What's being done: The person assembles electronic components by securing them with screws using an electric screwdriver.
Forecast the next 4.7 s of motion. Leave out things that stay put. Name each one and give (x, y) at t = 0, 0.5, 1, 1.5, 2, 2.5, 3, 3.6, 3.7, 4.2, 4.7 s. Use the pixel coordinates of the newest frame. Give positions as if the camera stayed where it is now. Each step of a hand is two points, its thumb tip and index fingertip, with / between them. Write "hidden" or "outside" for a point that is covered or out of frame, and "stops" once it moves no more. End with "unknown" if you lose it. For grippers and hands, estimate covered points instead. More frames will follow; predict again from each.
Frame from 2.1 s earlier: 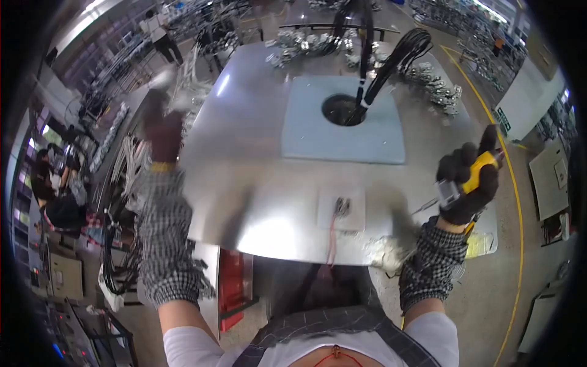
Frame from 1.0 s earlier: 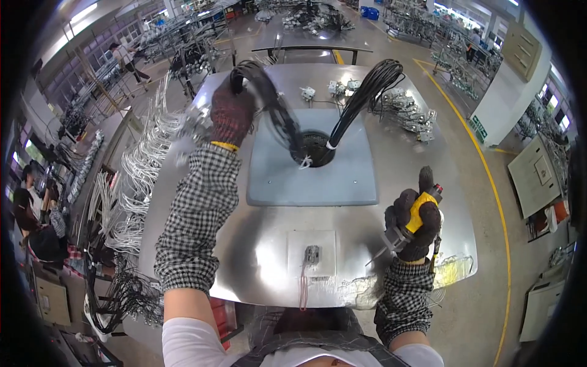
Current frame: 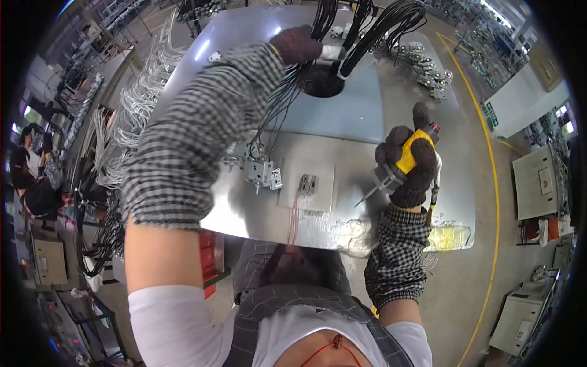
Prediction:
yellow and gray electric screwdriver: (411, 154) (413, 154) (395, 142) (384, 158) (377, 158) (376, 158) (376, 155) (380, 161) (413, 161) (424, 164) (384, 164)
bundle of black wires with metal components: (319, 28) (294, 90) stops
small metal component: (267, 175) (247, 195) (306, 173) (311, 179) (303, 189) stops
small metal component: hidden hidden hidden hidden hidden hidden (253, 158) (270, 171) (309, 181) (310, 165) (309, 178)
left hand: (330, 51)/(316, 41) (236, 200)/(241, 168) (303, 189)/(309, 149) (313, 198)/(316, 161) (244, 153)/(249, 125) (248, 172)/(257, 138) (256, 170)/(257, 134) (294, 184)/(283, 143) (316, 185)/(320, 154) (318, 187)/(318, 150) (313, 196)/(315, 157)
right hand: (422, 143)/(415, 106) (425, 145)/(420, 107) (393, 131)/(392, 92) (434, 157)/(418, 103) (396, 140)/(352, 115) (380, 166)/(389, 107) (426, 152)/(402, 107) (419, 165)/(445, 116) (418, 152)/(469, 126) (445, 159)/(489, 131) (395, 161)/(452, 128)

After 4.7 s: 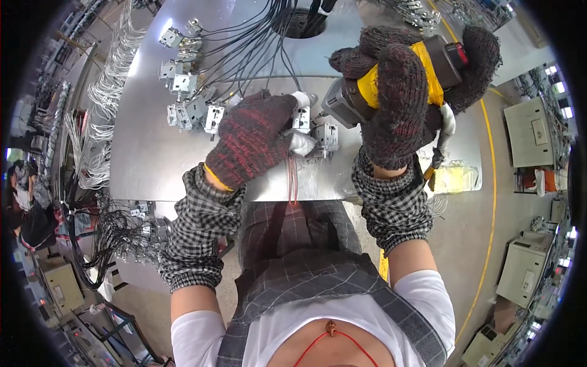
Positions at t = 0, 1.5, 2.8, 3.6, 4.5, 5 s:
yellow and gray electric screwdriver: (396, 81) (401, 72) (434, 73) (393, 80) (376, 86) (380, 86)
small metal component: (301, 118) (339, 127) (339, 127) (339, 127) hidden hidden
small metal component: (215, 118) (298, 113) (327, 136) stops
small metal component: hidden hidden (304, 120) (297, 119) (326, 133) (326, 133)
left hand: (308, 140)/(305, 95) (305, 137)/(304, 92) (310, 142)/(307, 90) (285, 137)/(293, 99) (252, 144)/(247, 98) (291, 159)/(268, 112)
right hand: (411, 75)/(466, 40) (415, 48)/(490, 26) (422, 58)/(439, 25) (395, 68)/(457, 24) (344, 97)/(322, 51) (386, 81)/(360, 33)

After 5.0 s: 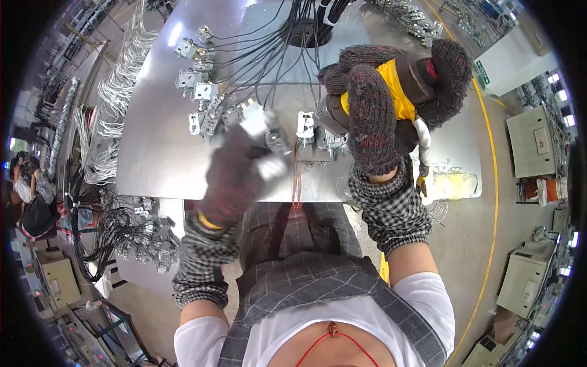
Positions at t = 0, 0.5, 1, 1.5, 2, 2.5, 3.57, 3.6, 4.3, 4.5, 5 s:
yellow and gray electric screwdriver: (380, 92) (377, 91) (404, 88) (376, 90) (392, 94) (380, 96) (374, 93) (374, 93) (430, 85) (408, 84) (378, 91)
small metal component: (254, 121) (250, 127) (298, 121) (303, 125) (304, 124) (306, 124) (303, 125) (303, 125) (340, 122) (324, 141) (324, 141)
small metal component: hidden hidden hidden hidden hidden hidden (271, 131) (273, 131) (323, 115) (289, 115) (306, 123)
left hand: (296, 161)/(275, 116) (271, 140)/(236, 99) (310, 140)/(299, 97) (302, 143)/(300, 107) (311, 150)/(303, 105) (307, 151)/(300, 108) (275, 151)/(281, 110) (276, 153)/(284, 113) (342, 139)/(324, 95) (306, 135)/(297, 96) (315, 153)/(301, 111)
right hand: (385, 86)/(362, 43) (410, 93)/(384, 42) (389, 88)/(442, 64) (300, 87)/(303, 64) (411, 88)/(424, 57) (432, 88)/(400, 37) (371, 88)/(379, 32) (372, 89)/(381, 32) (426, 64)/(471, 45) (418, 69)/(470, 44) (375, 78)/(437, 35)

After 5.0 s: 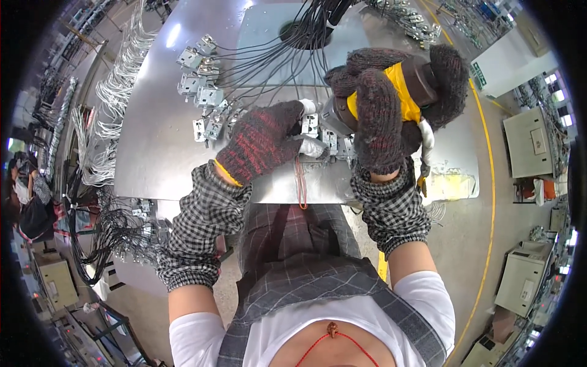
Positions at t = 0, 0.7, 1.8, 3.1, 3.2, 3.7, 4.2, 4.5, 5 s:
yellow and gray electric screwdriver: (385, 95) (384, 92) (383, 94) (398, 94) (394, 94) (381, 99) (419, 91) (408, 89) (395, 95)
small metal component: hidden (266, 135) (283, 132) (310, 126) (310, 126) (335, 139) stops
small metal component: hidden hidden hidden hidden hidden (261, 134) (302, 140) (303, 126) (307, 127)
left hand: (318, 155)/(304, 112) (242, 120)/(238, 81) (290, 174)/(294, 131) (311, 145)/(306, 109) (312, 146)/(306, 111) (241, 154)/(251, 118) (321, 165)/(310, 114) (315, 151)/(307, 104) (316, 154)/(308, 110)
right hand: (383, 82)/(443, 42) (385, 85)/(408, 36) (381, 79)/(430, 40) (384, 95)/(439, 48) (379, 93)/(429, 44) (354, 103)/(356, 51) (424, 93)/(450, 51) (462, 90)/(466, 41) (431, 72)/(390, 34)

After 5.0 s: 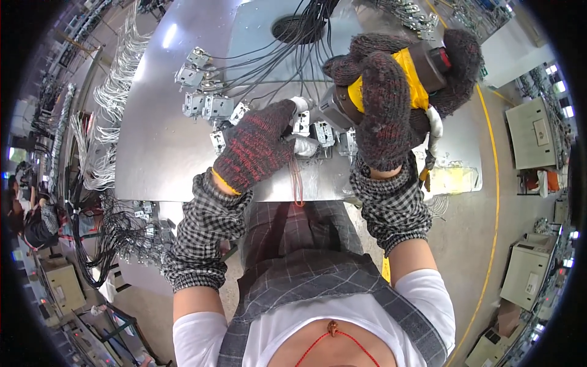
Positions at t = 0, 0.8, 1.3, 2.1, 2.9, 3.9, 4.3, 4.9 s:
yellow and gray electric screwdriver: (387, 85) (370, 100) (377, 97) (395, 76) (380, 83) (411, 76) (388, 80) (370, 90)
small metal component: (301, 122) (318, 129) (318, 129) (318, 129) (318, 129) hidden hidden hidden
small metal component: hidden hidden hidden (291, 118) (302, 119) (323, 127) (318, 130) (318, 130)
left hand: (311, 148)/(301, 105) (228, 116)/(215, 93) (278, 154)/(267, 116) (304, 143)/(289, 102) (316, 146)/(300, 103) (317, 143)/(298, 94) (311, 142)/(298, 99) (314, 136)/(296, 84)
right hand: (424, 60)/(378, 22) (374, 81)/(402, 50) (388, 75)/(365, 49) (399, 60)/(455, 31) (386, 75)/(417, 42) (412, 65)/(465, 39) (381, 63)/(465, 39) (350, 83)/(357, 42)

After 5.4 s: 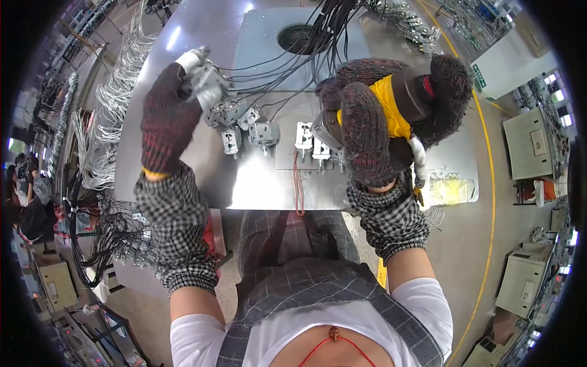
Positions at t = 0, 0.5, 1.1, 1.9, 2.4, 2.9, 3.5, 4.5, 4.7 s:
yellow and gray electric screwdriver: (381, 107) (395, 98) (396, 99) (370, 95) (364, 98) (371, 100) (376, 98) (389, 96) (378, 99)
small metal component: (305, 136) (318, 146) stops
small metal component: (206, 79) (289, 144) (302, 133) stops
small metal component: hidden hidden hidden hidden hidden hidden (274, 129) (305, 132) (302, 135)
left hand: (214, 93)/(201, 61) (311, 175)/(295, 118) (314, 159)/(306, 115) (253, 145)/(238, 106) (241, 145)/(241, 114) (269, 155)/(264, 136) (288, 147)/(277, 108) (305, 152)/(306, 115) (302, 156)/(299, 112)
right hand: (396, 88)/(352, 59) (422, 81)/(457, 41) (410, 93)/(444, 61) (426, 74)/(364, 43) (349, 93)/(336, 72) (361, 88)/(350, 61) (339, 65)/(363, 27) (371, 83)/(442, 48) (326, 90)/(337, 54)

